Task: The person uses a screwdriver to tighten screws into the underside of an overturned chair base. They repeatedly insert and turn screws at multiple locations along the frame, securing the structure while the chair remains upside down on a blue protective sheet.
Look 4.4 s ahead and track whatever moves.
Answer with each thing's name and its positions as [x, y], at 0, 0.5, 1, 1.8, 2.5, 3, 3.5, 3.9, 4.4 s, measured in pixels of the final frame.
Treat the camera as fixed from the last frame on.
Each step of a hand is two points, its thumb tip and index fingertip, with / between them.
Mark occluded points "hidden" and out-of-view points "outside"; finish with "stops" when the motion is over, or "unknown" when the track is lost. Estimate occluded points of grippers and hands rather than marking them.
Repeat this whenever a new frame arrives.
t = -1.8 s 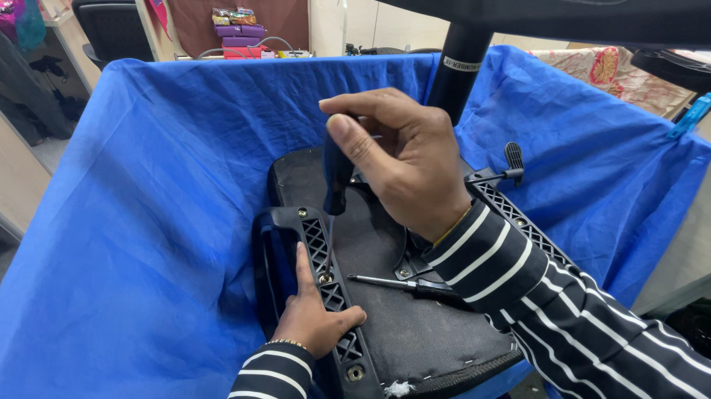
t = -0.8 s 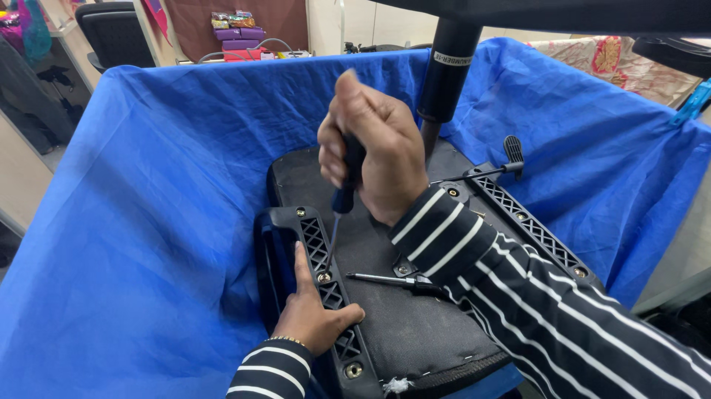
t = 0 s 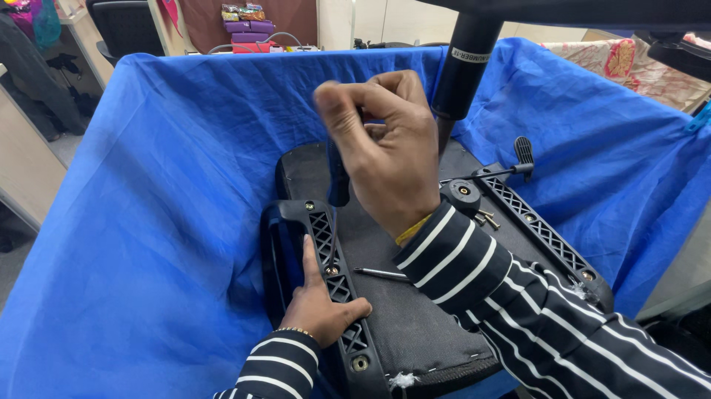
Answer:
right hand: [318, 114]/[325, 110] [327, 107]/[335, 89] [342, 104]/[333, 92] [360, 53]/[376, 94] [321, 124]/[330, 94] [338, 110]/[335, 87] [333, 121]/[340, 96] [342, 119]/[341, 99] [352, 117]/[351, 90]

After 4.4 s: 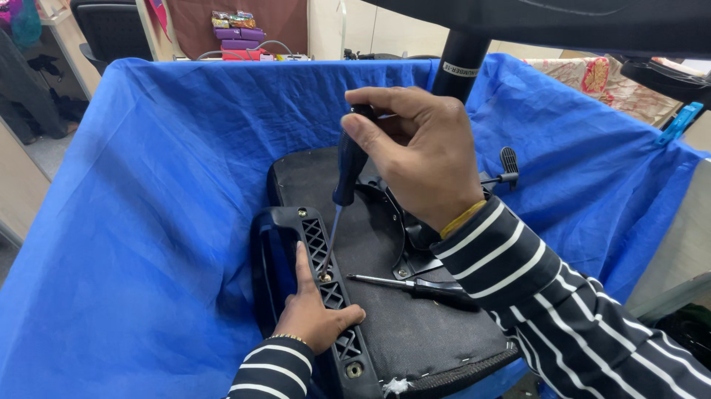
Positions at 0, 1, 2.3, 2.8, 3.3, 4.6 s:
right hand: [352, 126]/[351, 100] [359, 130]/[366, 93] [347, 129]/[346, 96] [346, 127]/[344, 94] [339, 131]/[333, 97] [354, 137]/[354, 101]

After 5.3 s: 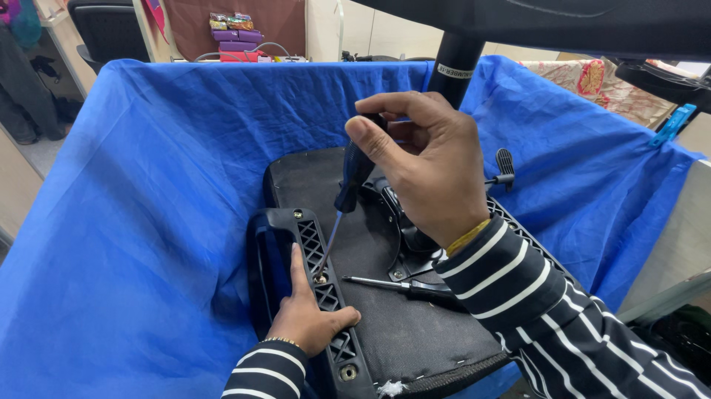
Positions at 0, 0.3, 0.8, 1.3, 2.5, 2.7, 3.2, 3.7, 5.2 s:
screwdriver with black and blue handle: [348, 196] [341, 195] [347, 196] [350, 193] [343, 193] [343, 192] [343, 198] [344, 198] [383, 171]
right hand: [362, 134]/[361, 117] [344, 141]/[342, 107] [352, 138]/[353, 113] [367, 132]/[359, 99] [343, 139]/[345, 112] [346, 135]/[336, 104] [338, 162]/[345, 120] [345, 139]/[348, 114] [414, 119]/[430, 89]

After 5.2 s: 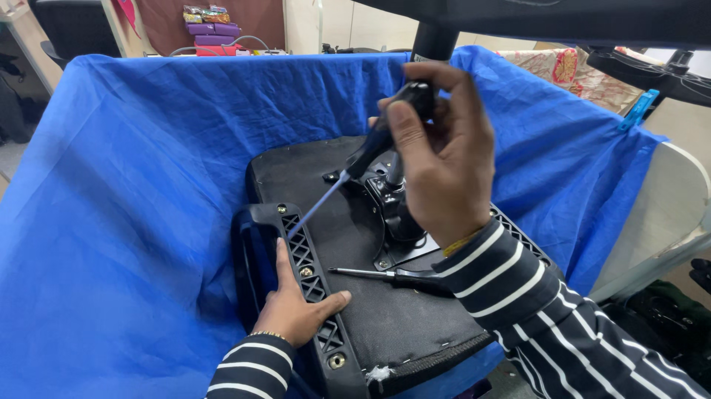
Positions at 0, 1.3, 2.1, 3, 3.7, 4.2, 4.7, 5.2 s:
screwdriver with black and blue handle: [361, 161] [410, 252] [404, 262] [383, 275] [356, 196] [354, 214] [346, 218] [327, 214]
left hand: [343, 295]/[272, 238] [309, 268]/[290, 272] [308, 284]/[297, 276] [336, 279]/[321, 260] [326, 282]/[275, 238] [335, 297]/[274, 238] stops
right hand: [389, 108]/[404, 78] [433, 259]/[441, 244] [426, 294]/[434, 262] [406, 290]/[416, 267] [381, 199]/[416, 174] [353, 199]/[374, 169] [341, 203]/[360, 171] [313, 207]/[328, 154]

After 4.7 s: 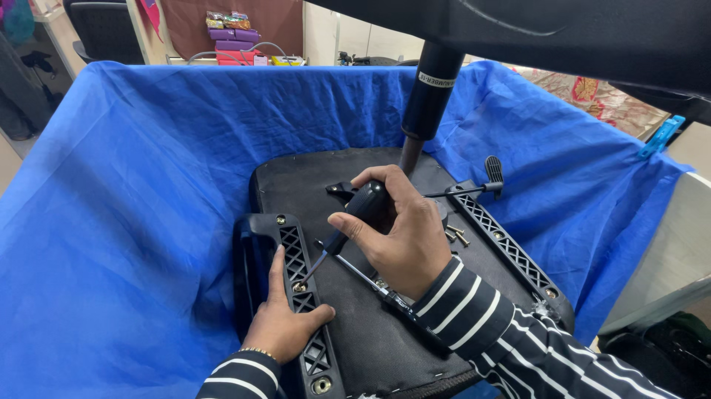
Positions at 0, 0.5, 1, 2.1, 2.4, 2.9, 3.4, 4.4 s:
screwdriver with black and blue handle: [342, 234] [321, 230] [316, 223] [309, 224] [311, 224] [309, 221] [300, 220] [300, 221]
right hand: [334, 220]/[356, 187] [304, 223]/[323, 169] [297, 210]/[311, 149] [310, 188]/[303, 154] [305, 179]/[302, 153] [305, 173]/[301, 151] [296, 178]/[291, 150] [298, 174]/[291, 154]

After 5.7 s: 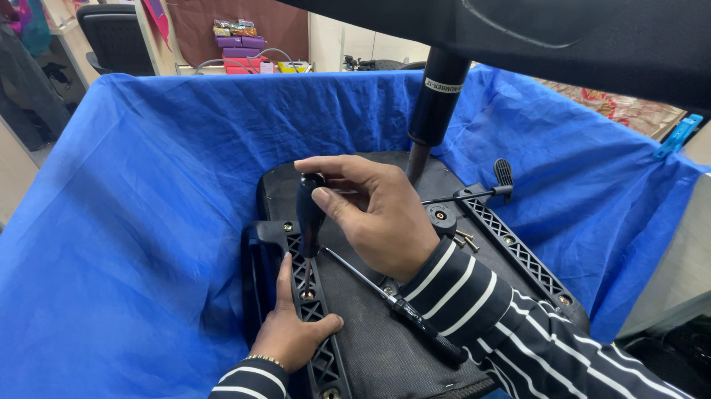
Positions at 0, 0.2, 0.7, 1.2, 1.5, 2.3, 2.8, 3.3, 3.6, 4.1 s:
screwdriver with black and blue handle: [310, 235] [314, 238] [320, 236] [317, 233] [314, 232] [386, 242] [373, 278] [372, 266] stops
left hand: [337, 321]/[280, 255] [338, 321]/[280, 254] [337, 320]/[279, 253] [338, 320]/[280, 252] [337, 320]/[280, 253] [333, 298]/[282, 254] [332, 302]/[286, 257] [316, 309]/[306, 287] [312, 298]/[301, 297] [310, 289]/[299, 285]
right hand: [313, 198]/[299, 176] [306, 200]/[305, 177] [314, 191]/[298, 157] [315, 194]/[312, 170] [309, 200]/[308, 169] [400, 253]/[419, 231] [387, 320]/[395, 275] [384, 308]/[394, 262] stops

